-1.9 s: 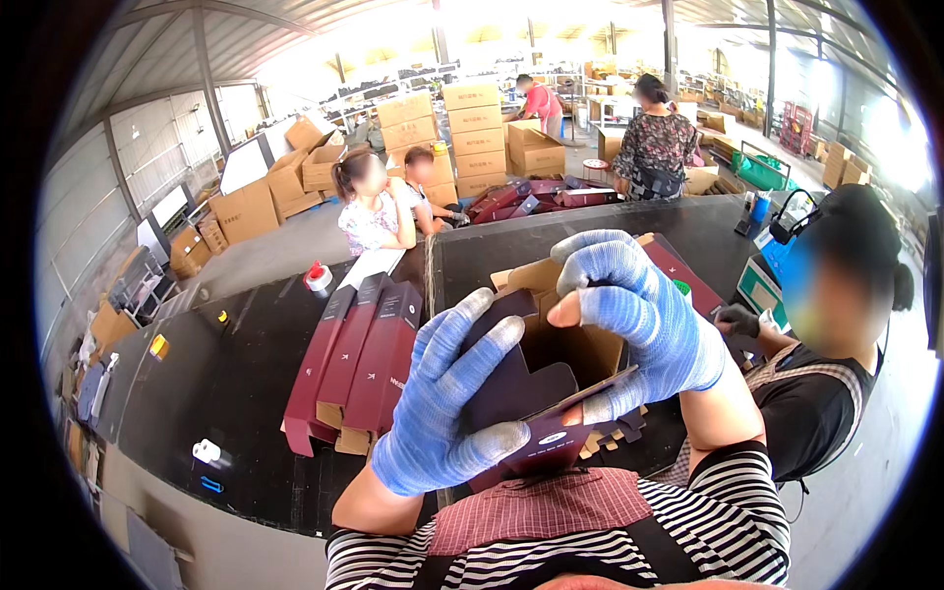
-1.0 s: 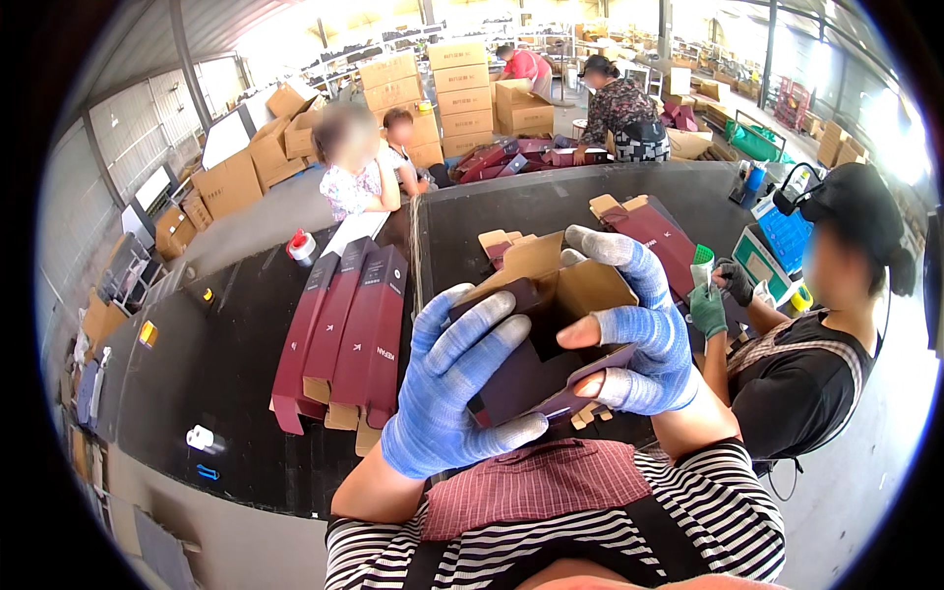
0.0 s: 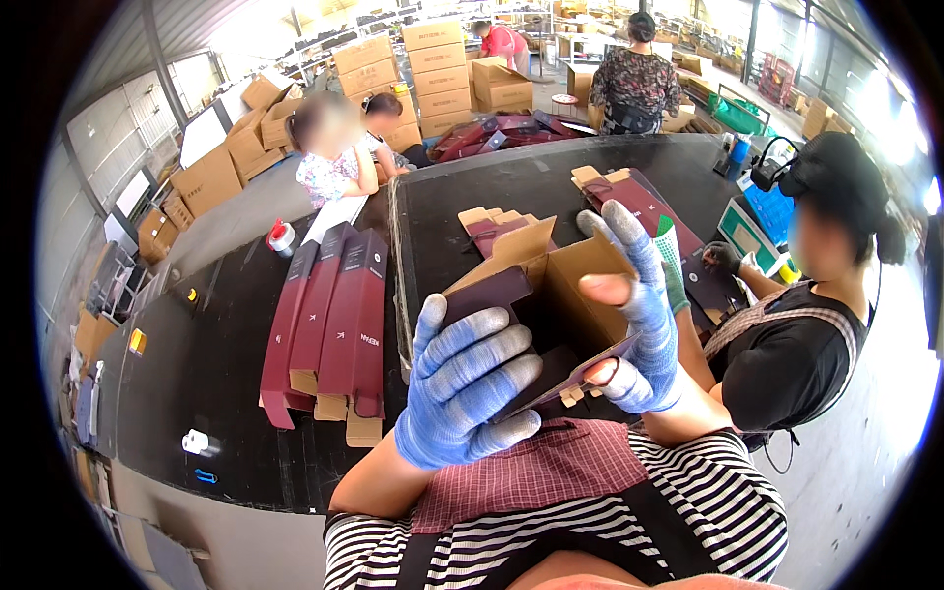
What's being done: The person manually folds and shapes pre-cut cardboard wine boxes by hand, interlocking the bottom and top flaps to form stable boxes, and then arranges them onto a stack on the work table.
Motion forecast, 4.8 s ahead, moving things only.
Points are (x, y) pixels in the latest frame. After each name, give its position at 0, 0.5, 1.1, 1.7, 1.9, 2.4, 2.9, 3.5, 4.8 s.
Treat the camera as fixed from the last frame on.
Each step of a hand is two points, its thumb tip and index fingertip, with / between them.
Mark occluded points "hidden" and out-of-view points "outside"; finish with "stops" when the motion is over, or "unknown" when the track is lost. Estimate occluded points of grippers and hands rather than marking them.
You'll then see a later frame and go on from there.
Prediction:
maroon and dark purple cardboard wine box: (540, 333) (537, 333) (542, 337) (534, 341) (534, 346) (535, 347) (536, 356) (543, 331) (573, 335)
left hand: (543, 418)/(530, 362) (540, 427)/(503, 334) (541, 430)/(550, 343) (541, 424)/(547, 347) (551, 418)/(555, 343) (567, 420)/(553, 355) (572, 440)/(546, 363) (584, 400)/(533, 304) (600, 405)/(558, 324)
right hand: (563, 370)/(562, 286) (566, 351)/(579, 211) (575, 349)/(568, 228) (582, 351)/(547, 301) (570, 348)/(541, 308) (570, 349)/(548, 312) (569, 361)/(547, 320) (583, 325)/(567, 278) (605, 311)/(591, 294)

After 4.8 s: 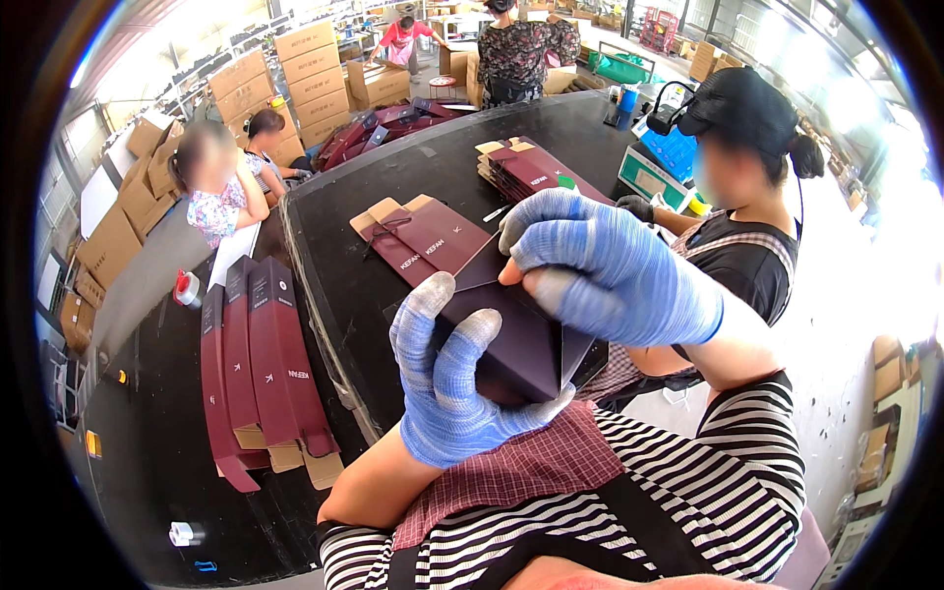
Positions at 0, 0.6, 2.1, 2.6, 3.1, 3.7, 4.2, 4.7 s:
maroon and dark purple cardboard wine box: (513, 324) (590, 281) (262, 304) (236, 340) (248, 346) stops
maroon and dark purple cardboard wine box: (450, 239) (450, 239) (450, 239) (450, 239) (450, 239) (487, 270) (484, 305) (494, 308)
left hand: (558, 385)/(495, 317) (558, 385)/(504, 303) (278, 351)/(219, 311) (248, 358)/(225, 339) (322, 389)/(299, 370) (386, 417)/(363, 396) (415, 393)/(391, 350) (431, 335)/(447, 314)
right hand: (539, 289)/(520, 274) (533, 293)/(501, 235) (495, 315)/(487, 302) (545, 343)/(555, 320) (540, 340)/(553, 314) (527, 332)/(549, 317) (487, 338)/(490, 336) (500, 353)/(499, 351)

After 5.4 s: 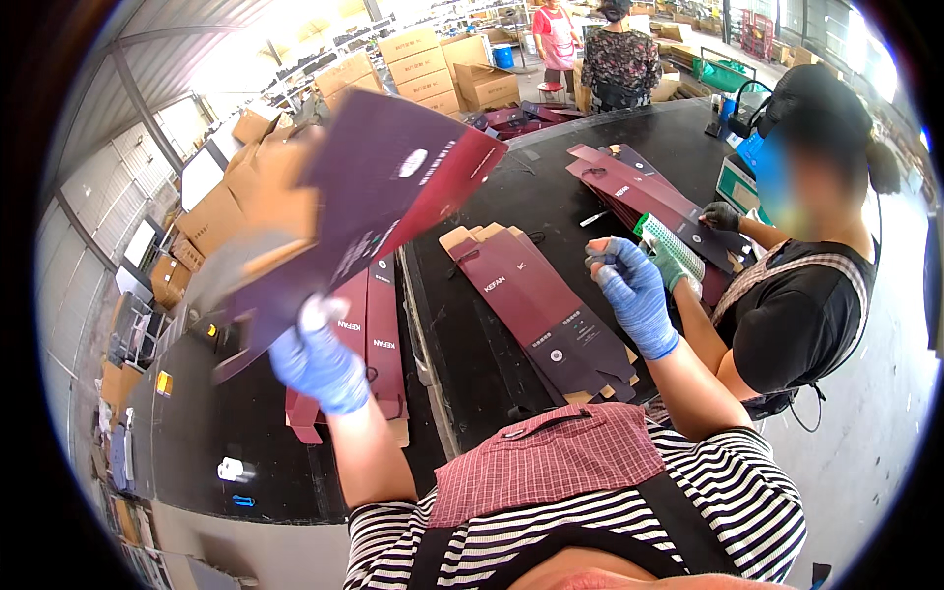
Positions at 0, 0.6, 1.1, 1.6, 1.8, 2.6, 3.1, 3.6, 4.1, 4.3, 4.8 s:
maroon and dark purple cardboard wine box: (376, 199) (416, 310) (432, 313) (455, 298) (462, 297) (466, 312) (449, 319) (437, 313) (434, 325) (439, 328) (438, 340)
left hand: (305, 299)/(295, 279) (356, 352)/(337, 301) (418, 364)/(398, 291) (492, 374)/(383, 288) (502, 369)/(393, 300) (336, 352)/(372, 237) (321, 314)/(364, 219) (376, 302)/(346, 234) (379, 359)/(345, 260) (385, 365)/(349, 264) (406, 397)/(345, 289)
right hand: (599, 266)/(596, 243) (468, 295)/(471, 230) (501, 346)/(432, 266) (517, 353)/(466, 228) (509, 329)/(468, 217) (519, 340)/(467, 221) (507, 289)/(415, 235) (510, 407)/(470, 289) (491, 373)/(440, 326) (489, 387)/(448, 335) (488, 357)/(455, 241)

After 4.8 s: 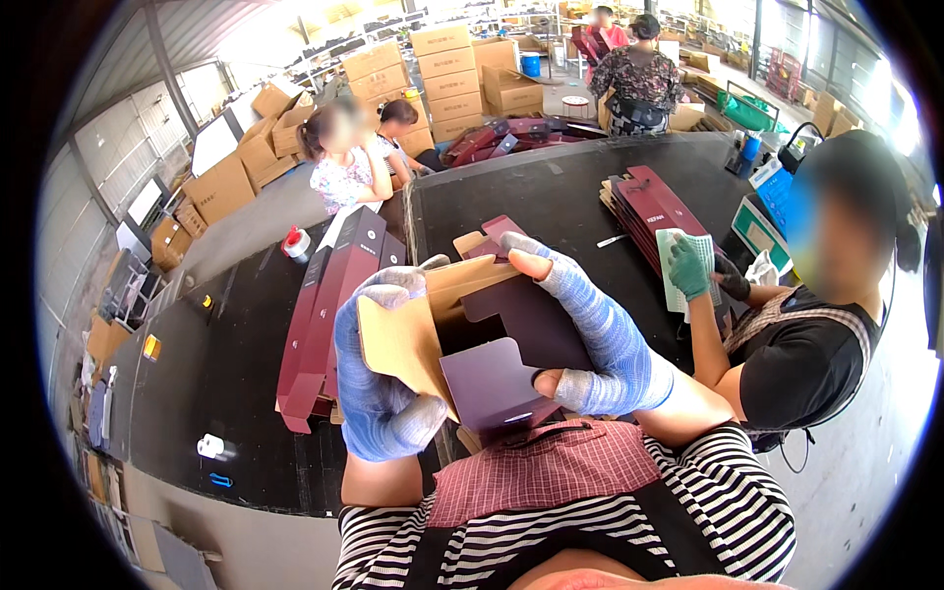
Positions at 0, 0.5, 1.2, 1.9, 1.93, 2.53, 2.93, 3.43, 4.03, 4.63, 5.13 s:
maroon and dark purple cardboard wine box: (479, 354) (549, 346) (535, 315) (524, 333) (523, 330) (518, 322) (512, 311) (480, 320) (451, 299) (412, 312) (398, 338)
maroon and dark purple cardboard wine box: (499, 236) (499, 236) (499, 236) (499, 236) (499, 236) (499, 236) (499, 236) (499, 236) (499, 236) (556, 307) (559, 298)
left hand: (450, 414)/(391, 291) (474, 404)/(399, 278) (474, 389)/(466, 296) (466, 412)/(484, 359) (466, 412)/(483, 359) (466, 409)/(480, 361) (466, 429)/(482, 352) (533, 384)/(464, 272) (467, 323)/(410, 274) (434, 365)/(432, 339) (501, 389)/(515, 340)
right hand: (539, 379)/(522, 257) (521, 381)/(469, 319) (531, 423)/(501, 294) (529, 439)/(507, 329) (529, 439)/(508, 331) (527, 430)/(513, 339) (526, 426)/(512, 332) (556, 380)/(571, 231) (579, 256)/(590, 233) (611, 364)/(636, 343) (585, 343)/(591, 339)

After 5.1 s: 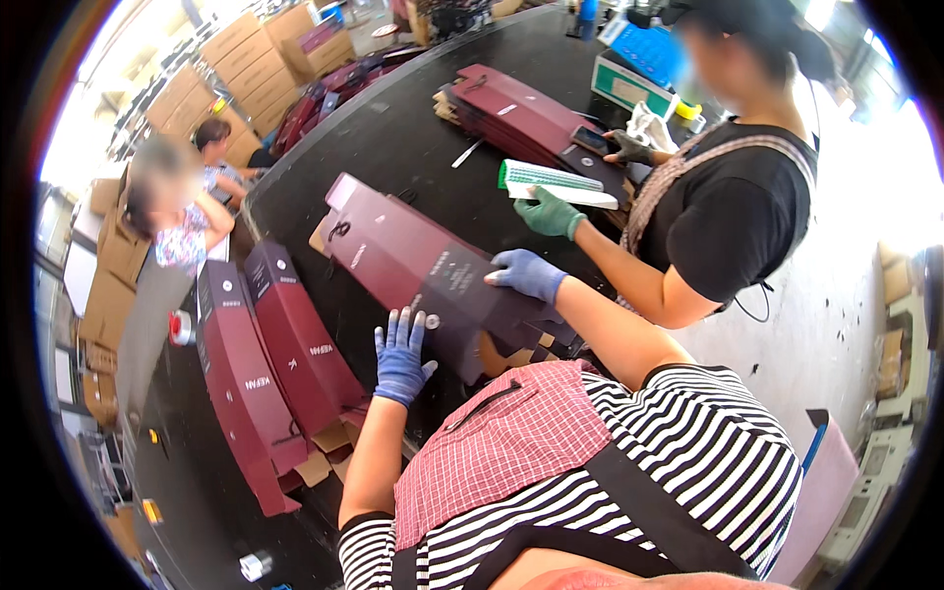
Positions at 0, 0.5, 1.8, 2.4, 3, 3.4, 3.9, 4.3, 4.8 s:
maroon and dark purple cardboard wine box: (428, 273) (328, 301) (361, 388) (315, 519) (285, 560) outside (358, 525) (355, 527) (343, 528)
left hand: (429, 364)/(415, 310) (305, 379)/(274, 339) (288, 395)/(231, 319) (442, 460)/(216, 405) (257, 533)/(144, 332) (331, 490)/(172, 315) (450, 524)/(200, 405) (459, 529)/(238, 452) (451, 503)/(251, 431)
right hand: (488, 280)/(493, 271) (403, 250)/(393, 185) (383, 447)/(319, 290) (467, 419)/(359, 354) (448, 384)/(353, 353) (457, 383)/(293, 272) (505, 543)/(314, 153) (534, 554)/(253, 253) (497, 521)/(476, 502)

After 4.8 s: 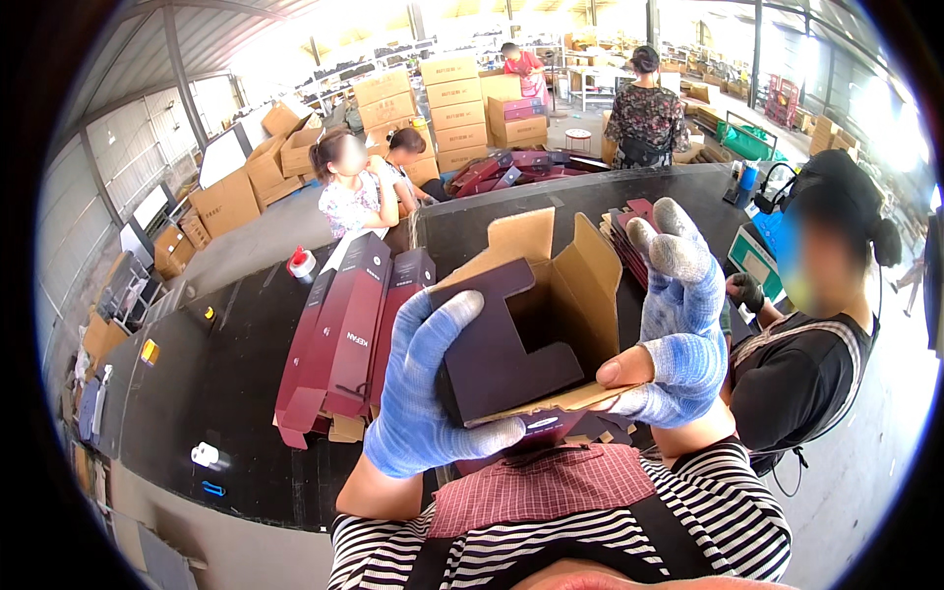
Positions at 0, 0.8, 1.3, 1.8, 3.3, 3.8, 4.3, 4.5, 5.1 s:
maroon and dark purple cardboard wine box: (528, 336) (533, 343) (542, 343) (549, 343) (526, 367) (540, 363) (542, 348) stops
left hand: (523, 434)/(470, 299) (536, 445)/(504, 337) (539, 443)/(513, 343) (550, 447)/(535, 353) (535, 437)/(549, 358) (553, 435)/(537, 364) (563, 412)/(542, 350) stops
right hand: (580, 403)/(599, 345) (588, 371)/(595, 192) (597, 294)/(564, 201) (636, 273)/(599, 220) (574, 361)/(531, 318) (578, 367)/(551, 344) (584, 341)/(562, 330) (578, 342)/(563, 328) (574, 346)/(564, 330)

